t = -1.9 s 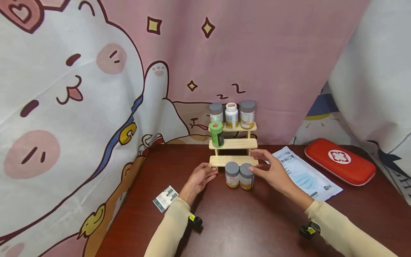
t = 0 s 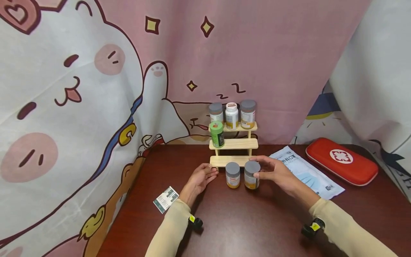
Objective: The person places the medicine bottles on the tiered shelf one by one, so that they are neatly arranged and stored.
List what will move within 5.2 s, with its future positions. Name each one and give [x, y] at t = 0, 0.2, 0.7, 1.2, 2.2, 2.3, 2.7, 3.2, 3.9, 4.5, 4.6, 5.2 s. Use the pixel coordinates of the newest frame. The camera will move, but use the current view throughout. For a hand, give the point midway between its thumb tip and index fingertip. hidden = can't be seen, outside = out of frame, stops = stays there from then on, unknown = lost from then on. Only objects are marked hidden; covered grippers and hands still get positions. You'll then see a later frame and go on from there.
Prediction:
gray-capped medicine bottle with white and orange label: [252, 175] [252, 171] [249, 163] [248, 148] [237, 135] [236, 135] [234, 135] stops
right hand: [257, 167] [256, 163] [254, 155] [252, 140] [242, 127] [242, 127] [238, 126] [237, 127] [238, 130] [239, 134] [238, 136] [239, 159]

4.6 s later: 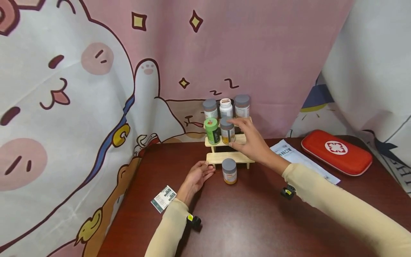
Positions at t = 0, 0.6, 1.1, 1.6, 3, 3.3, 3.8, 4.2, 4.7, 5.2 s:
gray-capped medicine bottle with white and orange label: [229, 171] [229, 171] [229, 171] [229, 172] [230, 173] [232, 170] [237, 165] [241, 155] [245, 146] [249, 138]
right hand: [233, 133] [234, 155] [233, 167] [233, 167] [233, 169] [235, 167] [240, 162] [245, 151] [249, 140] [252, 131]

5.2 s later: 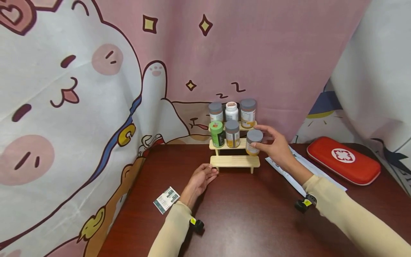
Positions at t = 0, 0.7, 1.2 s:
gray-capped medicine bottle with white and orange label: [254, 142] [251, 135] [250, 134]
right hand: [258, 135] [255, 128] [255, 126]

